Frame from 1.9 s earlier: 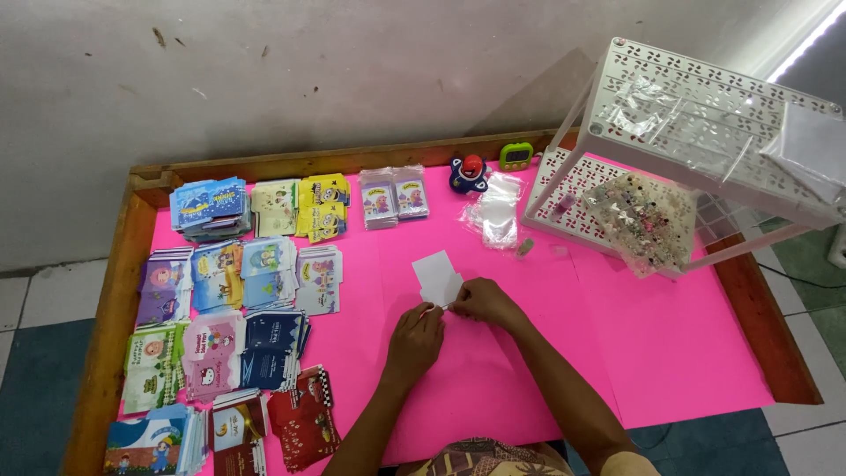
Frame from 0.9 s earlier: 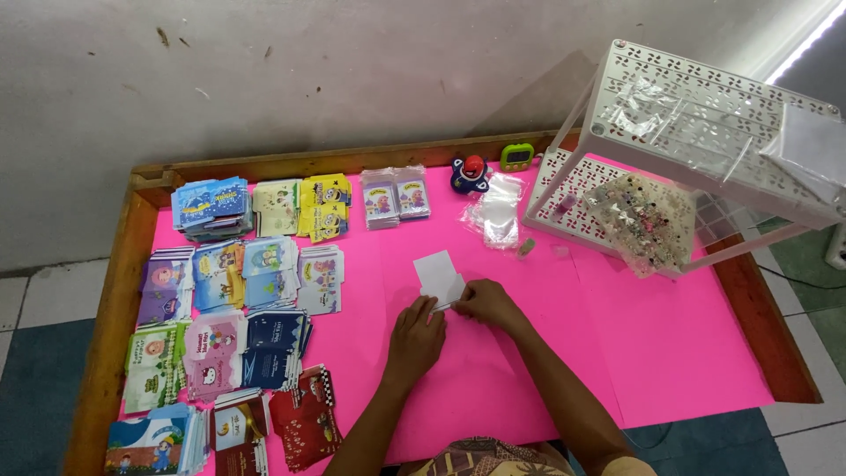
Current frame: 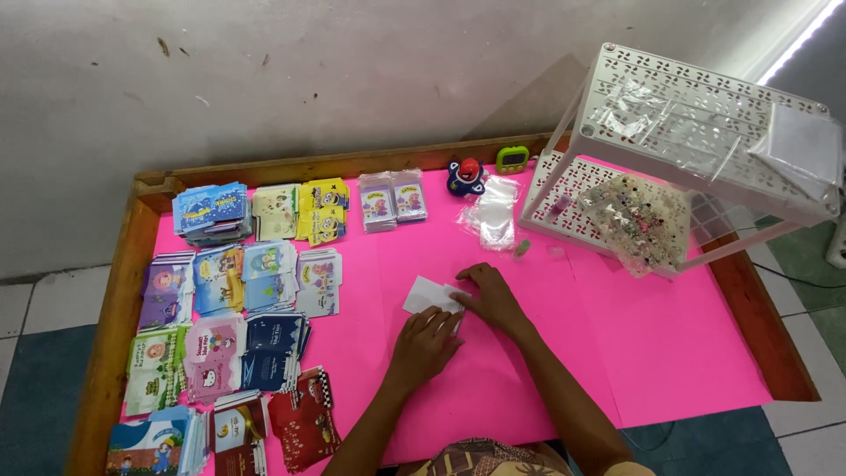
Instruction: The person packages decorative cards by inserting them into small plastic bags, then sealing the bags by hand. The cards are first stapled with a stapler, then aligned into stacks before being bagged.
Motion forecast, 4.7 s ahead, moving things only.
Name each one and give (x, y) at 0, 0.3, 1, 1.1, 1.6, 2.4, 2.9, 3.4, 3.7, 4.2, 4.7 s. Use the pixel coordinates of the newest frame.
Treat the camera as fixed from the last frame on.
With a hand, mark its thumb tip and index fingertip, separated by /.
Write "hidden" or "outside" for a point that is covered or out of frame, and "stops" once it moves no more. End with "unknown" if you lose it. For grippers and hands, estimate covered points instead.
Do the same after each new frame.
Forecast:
white folding card with cartoon print: (434, 301) (444, 304) (449, 308) (449, 309) (450, 309) (452, 311) (451, 313) (452, 316) (453, 323) (457, 334) (457, 336)
left hand: (461, 336)/(461, 313) (445, 298)/(447, 280) (448, 297)/(446, 287) (449, 298)/(446, 288) (445, 298)/(446, 289) (445, 298)/(447, 291) (445, 301)/(447, 290) (450, 297)/(447, 286) (449, 293)/(447, 296) (451, 296)/(449, 298) (452, 301)/(452, 302)
right hand: (455, 296)/(458, 277) (457, 309)/(464, 284) (457, 298)/(455, 285) (456, 298)/(456, 286) (458, 302)/(454, 289) (459, 291)/(458, 287) (456, 294)/(461, 290) (459, 296)/(459, 294) (459, 292)/(457, 288) (456, 292)/(457, 296) (460, 291)/(460, 296)

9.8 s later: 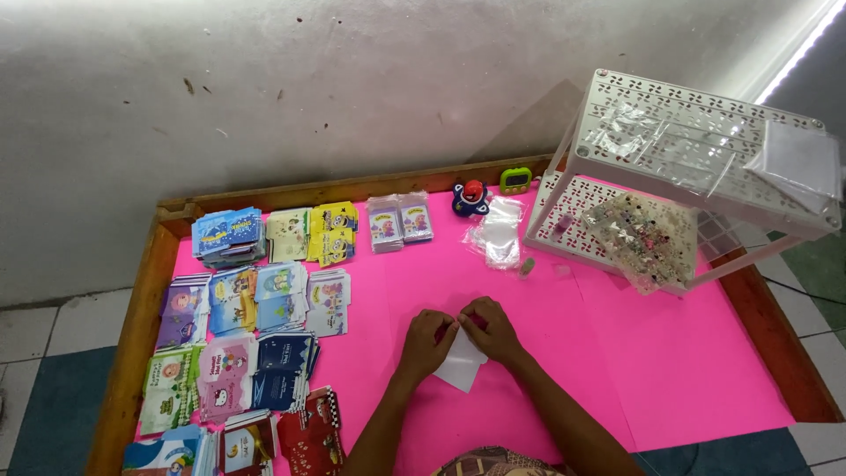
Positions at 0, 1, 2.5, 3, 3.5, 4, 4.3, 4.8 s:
white folding card with cartoon print: (460, 360) (465, 349) (453, 311) (455, 307) (459, 300) (447, 294) (453, 297) (453, 299)
left hand: (455, 323)/(454, 326) (456, 329)/(454, 330) (432, 310)/(429, 300) (439, 318)/(436, 308) (442, 324)/(448, 315) (444, 315)/(440, 318) (449, 319)/(446, 325) (449, 318)/(444, 324)
right hand: (460, 315)/(462, 321) (473, 305)/(469, 313) (465, 318)/(456, 310) (461, 324)/(456, 319) (457, 312)/(465, 309) (456, 311)/(466, 299) (457, 313)/(459, 318) (456, 314)/(459, 321)

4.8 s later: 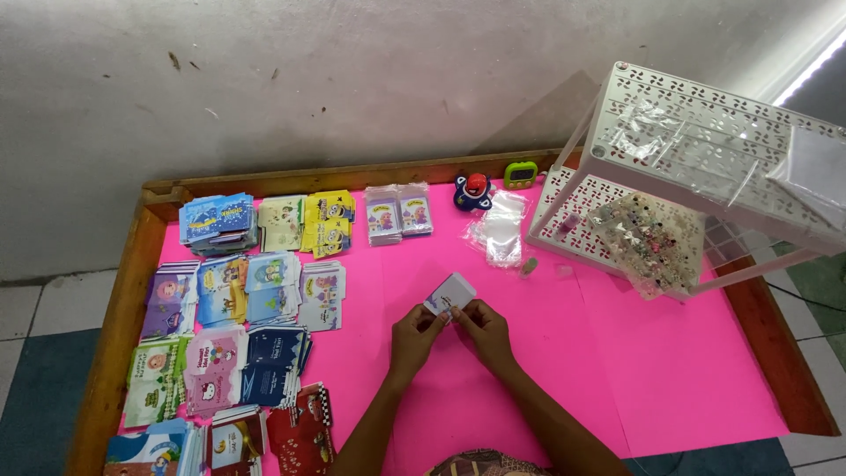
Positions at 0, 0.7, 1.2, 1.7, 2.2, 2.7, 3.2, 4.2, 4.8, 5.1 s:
white folding card with cartoon print: (451, 295) (451, 294) (450, 293) (454, 292) (453, 294) (458, 297) (448, 316) (448, 315) (444, 336) (445, 339)
left hand: (447, 315)/(442, 320) (444, 316)/(440, 318) (446, 317)/(441, 309) (443, 320)/(437, 308) (445, 320)/(435, 302) (445, 327)/(433, 301) (438, 308)/(442, 312) stops
right hand: (453, 311)/(456, 317) (453, 311)/(457, 324) (451, 314)/(456, 324) (454, 314)/(457, 325) (451, 316)/(457, 326) (475, 299)/(476, 308) (464, 307)/(461, 309) (460, 306)/(457, 307) (450, 328)/(447, 328) (451, 323)/(447, 324)

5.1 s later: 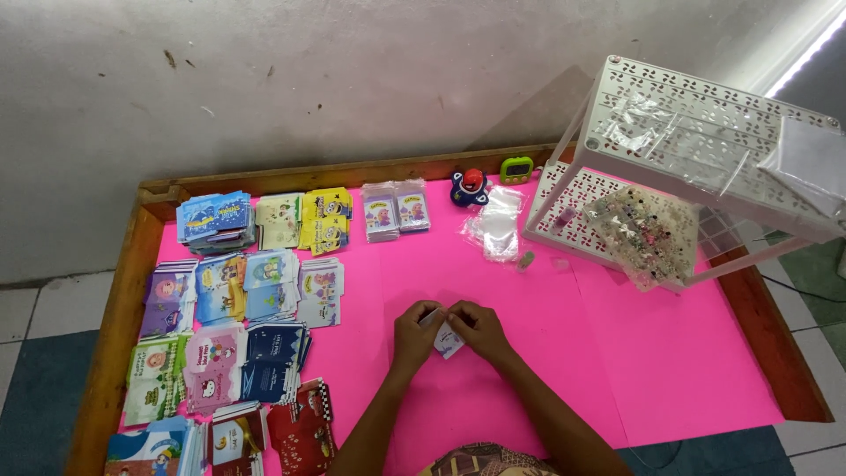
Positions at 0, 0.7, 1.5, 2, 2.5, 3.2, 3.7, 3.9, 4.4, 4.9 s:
white folding card with cartoon print: (444, 335) (430, 322) (444, 300) (442, 312) (448, 331) (441, 290) (455, 320) (455, 323) (458, 328) (463, 317)
left hand: (445, 311)/(445, 311) (419, 298)/(421, 300) (422, 293)/(415, 281) (439, 307)/(425, 287) (445, 314)/(444, 313) (443, 309)/(428, 295) (442, 310)/(442, 310) (444, 312)/(444, 312) (447, 317)/(447, 318) (443, 310)/(444, 312)
right hand: (450, 318)/(446, 320) (455, 321)/(454, 328) (461, 307)/(458, 303) (466, 300)/(458, 289) (451, 317)/(448, 318) (469, 302)/(464, 306) (457, 304)/(456, 304) (455, 310)/(455, 310) (459, 305)/(457, 312) (475, 295)/(470, 300)

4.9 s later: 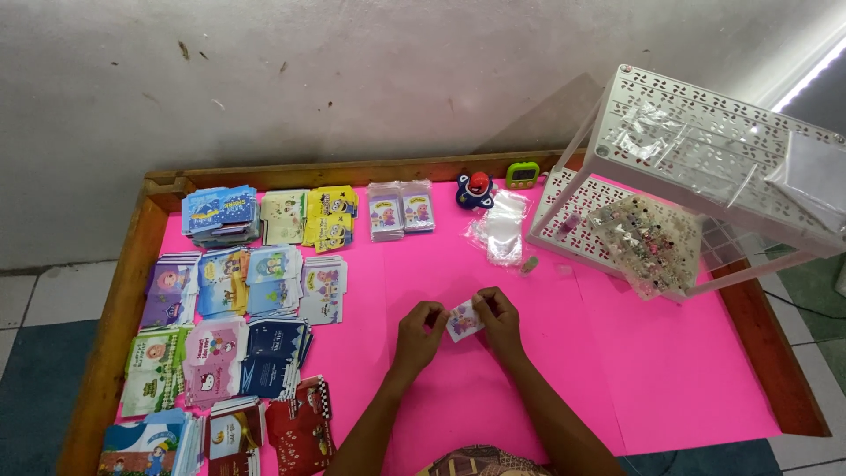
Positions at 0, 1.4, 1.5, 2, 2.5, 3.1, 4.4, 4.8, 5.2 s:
white folding card with cartoon print: (464, 320) (455, 339) (456, 340) (439, 326) (455, 314) (456, 307) (447, 315) stops
small clear plastic bag: hidden hidden hidden hidden hidden (504, 236) (504, 237) (502, 238) (491, 247)
left hand: (444, 312)/(445, 314) (446, 315)/(446, 317) (445, 315)/(446, 317) (423, 306)/(425, 308) (442, 319)/(436, 305) (446, 316)/(443, 317) (444, 313)/(439, 305) (443, 313)/(443, 307) (441, 308)/(436, 295)
right hand: (476, 297)/(472, 303) (452, 321)/(452, 318) (451, 321)/(452, 318) (459, 321)/(459, 322) (473, 297)/(468, 298) (456, 309)/(467, 284) (477, 273)/(492, 258) (476, 272)/(494, 256) (465, 291)/(478, 264)

